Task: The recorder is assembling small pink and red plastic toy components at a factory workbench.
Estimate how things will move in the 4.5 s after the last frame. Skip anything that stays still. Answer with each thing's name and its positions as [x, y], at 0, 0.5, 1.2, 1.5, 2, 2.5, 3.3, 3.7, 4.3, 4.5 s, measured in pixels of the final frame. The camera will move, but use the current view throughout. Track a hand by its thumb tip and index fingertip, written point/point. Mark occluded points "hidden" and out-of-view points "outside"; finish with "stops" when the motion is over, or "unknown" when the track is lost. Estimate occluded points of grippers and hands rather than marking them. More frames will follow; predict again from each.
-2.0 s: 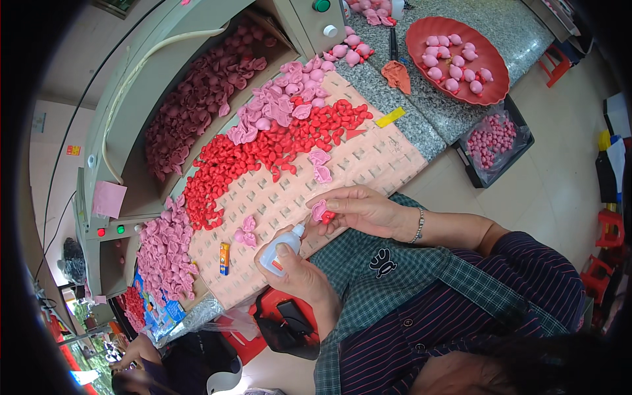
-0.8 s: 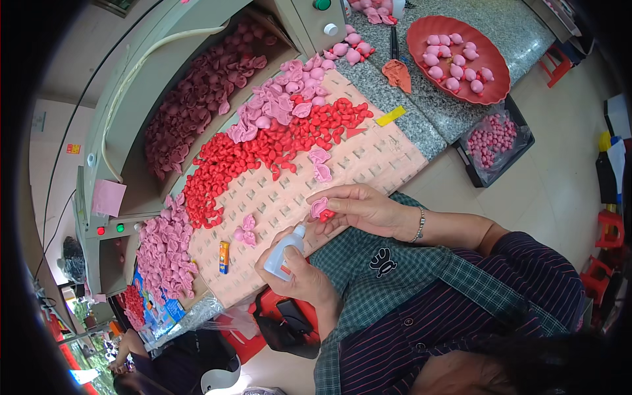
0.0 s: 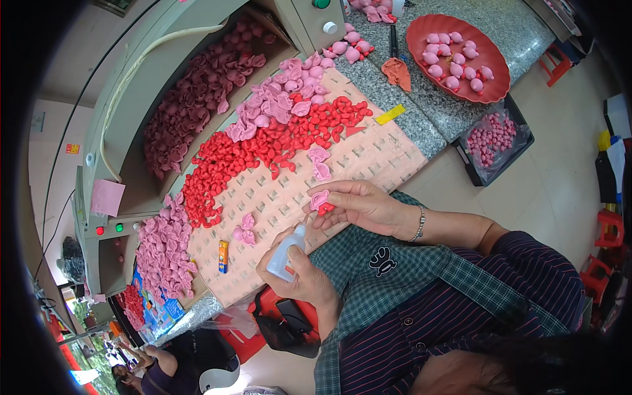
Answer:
small translucent glue bottle: [286, 256] [289, 256] [292, 256] [292, 253] [294, 252] [292, 250] [292, 246] [297, 239] stops
left hand: [289, 245]/[277, 245] [293, 244]/[279, 245] [294, 248]/[280, 246] [293, 247]/[282, 244] [297, 244]/[283, 241] [294, 243]/[282, 241] [292, 244]/[285, 236] [297, 235]/[290, 227] [297, 237]/[289, 221] [297, 235]/[288, 222]
right hand: [332, 195]/[310, 194] [333, 192]/[310, 194] [333, 192]/[310, 185] [335, 190]/[311, 181] [334, 193]/[312, 183] [334, 193]/[312, 182] stops

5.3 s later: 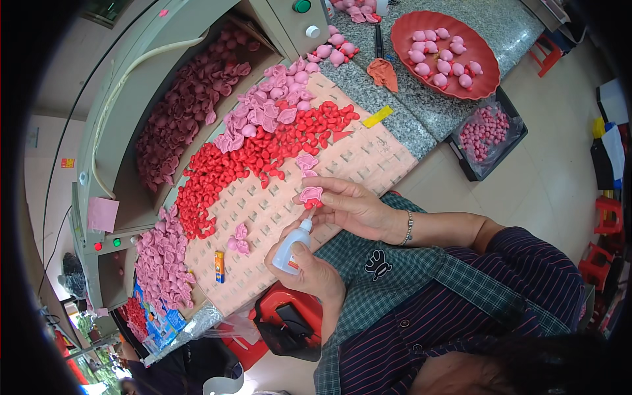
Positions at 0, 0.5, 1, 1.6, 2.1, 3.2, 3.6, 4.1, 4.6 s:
small translucent glue bottle: [292, 249] [294, 250] [287, 246] [286, 245] [288, 254] [288, 252] [268, 235] [279, 215] [280, 214]
pink toy half-shell with red feet: [312, 196] [311, 196] [309, 198] [310, 198] [311, 189] [311, 189] [311, 202] [311, 206] [308, 224]
left hand: [294, 243]/[284, 239] [298, 242]/[285, 240] [286, 247]/[275, 235] [284, 245]/[280, 234] [286, 254]/[282, 245] [287, 255]/[280, 239] [272, 234]/[262, 224] [292, 210]/[269, 210] [307, 236]/[318, 230]
right hand: [325, 196]/[303, 183] [324, 196]/[302, 183] [323, 197]/[299, 186] [323, 197]/[300, 185] [325, 188]/[303, 175] [326, 189]/[304, 175] [324, 200]/[301, 186] [325, 204]/[303, 193] [320, 223]/[297, 215]

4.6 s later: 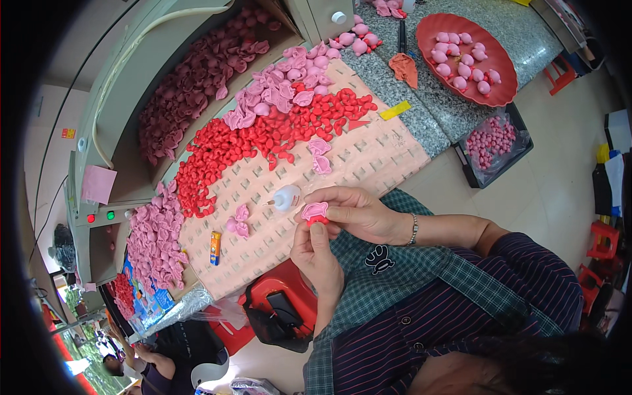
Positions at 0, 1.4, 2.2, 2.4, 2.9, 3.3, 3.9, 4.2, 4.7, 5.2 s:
pink toy half-shell with red feet: [315, 211] [318, 203] [324, 206] [320, 209] [317, 216] [318, 216] [312, 233] [313, 235] stops
pink toy half-shell: [242, 230] [242, 230] [242, 230] [245, 230] [257, 238] [263, 238] [302, 241] [306, 242] stops
left hand: [313, 224]/[325, 218] [282, 238]/[284, 232] [246, 236]/[232, 235] [253, 228]/[241, 226] [262, 235]/[248, 229] [273, 239]/[254, 235] [318, 248]/[294, 234] [318, 249]/[296, 237] [317, 253]/[304, 240] [315, 254]/[301, 239]
right hand: [328, 211]/[305, 200] [332, 198]/[308, 187] [337, 198]/[313, 193] [336, 201]/[310, 194] [333, 217]/[304, 205] [329, 217]/[304, 207] [320, 235]/[302, 228] [321, 240]/[301, 234] [321, 243]/[305, 242] [322, 245]/[300, 240]

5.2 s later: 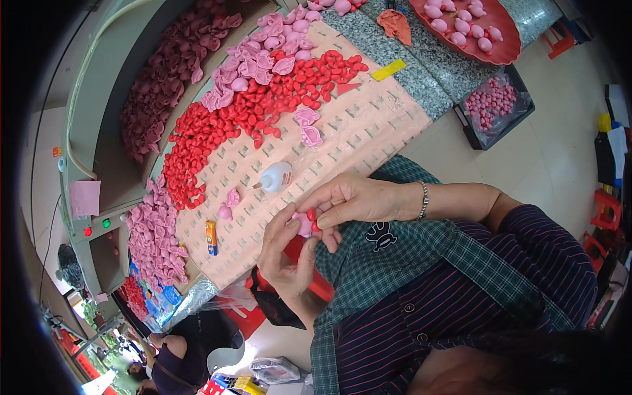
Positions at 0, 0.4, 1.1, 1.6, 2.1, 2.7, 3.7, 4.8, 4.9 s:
pink toy half-shell with red feet: [309, 220] [306, 225] [303, 224] [305, 226] [307, 220] [314, 229] [308, 236] [310, 215] [313, 213]
pink toy half-shell: [303, 226] [299, 228] [297, 225] [300, 219] [304, 213] [308, 226] [307, 229] [305, 211] [306, 210]
left hand: [313, 235]/[296, 221] [313, 228]/[289, 216] [308, 224]/[289, 214] [311, 222]/[295, 211] [313, 219]/[294, 210] [321, 229]/[300, 224] [308, 242]/[297, 237] [307, 228]/[299, 226] [309, 227]/[301, 226]
right hand: [319, 226]/[296, 222] [314, 226]/[296, 220] [313, 228]/[295, 220] [313, 226]/[296, 217] [316, 226]/[297, 205] [323, 234]/[305, 219] [323, 236]/[308, 226] [322, 211]/[305, 207] [322, 209]/[306, 203]

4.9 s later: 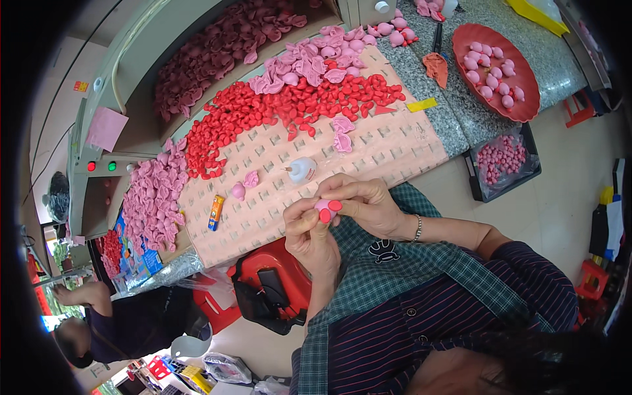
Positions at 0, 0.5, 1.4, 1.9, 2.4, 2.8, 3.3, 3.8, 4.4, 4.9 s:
pink toy half-shell with red feet: [328, 209] [328, 218] [329, 219] [333, 221] [332, 217] [332, 217] [334, 213] [333, 220] [335, 219] [330, 216]
left hand: [322, 220]/[315, 217] [324, 228]/[315, 223] [335, 224]/[317, 214] [338, 224]/[322, 215] [336, 221]/[320, 212] [336, 221]/[320, 214] [337, 217]/[324, 208] [336, 221]/[323, 213] [337, 222]/[326, 214] [338, 219]/[314, 204]
right hand: [336, 209]/[324, 199] [340, 219]/[328, 206] [336, 226]/[327, 209] stops

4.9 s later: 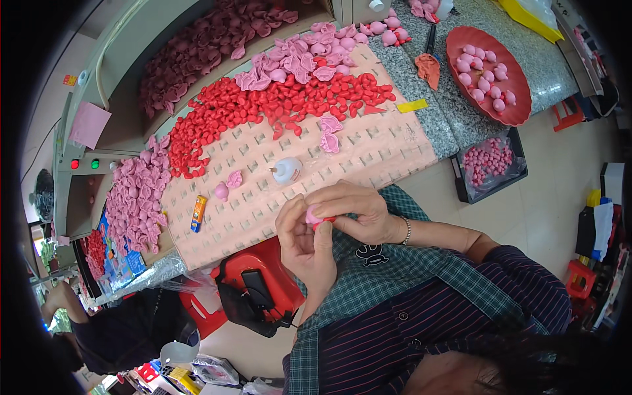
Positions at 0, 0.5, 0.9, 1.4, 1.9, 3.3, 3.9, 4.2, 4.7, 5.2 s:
pink toy half-shell with red feet: [317, 218] [325, 213] [324, 211] [328, 210] [324, 210] [316, 210] [317, 206] [319, 204] [316, 208] [316, 209]
left hand: [326, 222]/[301, 206] [327, 225]/[300, 215] [324, 223]/[312, 210] [326, 220]/[314, 211] [321, 223]/[312, 210] [306, 213]/[303, 198] [296, 212]/[303, 195] [300, 211]/[307, 196] [300, 211]/[305, 195] [298, 214]/[302, 195]
right hand: [329, 222]/[317, 210] [333, 228]/[318, 202] [333, 222]/[321, 201] [336, 214]/[326, 203] [338, 211]/[326, 199] [324, 219]/[313, 205] [325, 215]/[311, 201] [327, 217]/[319, 212] [325, 215]/[317, 205] [325, 216]/[316, 206]

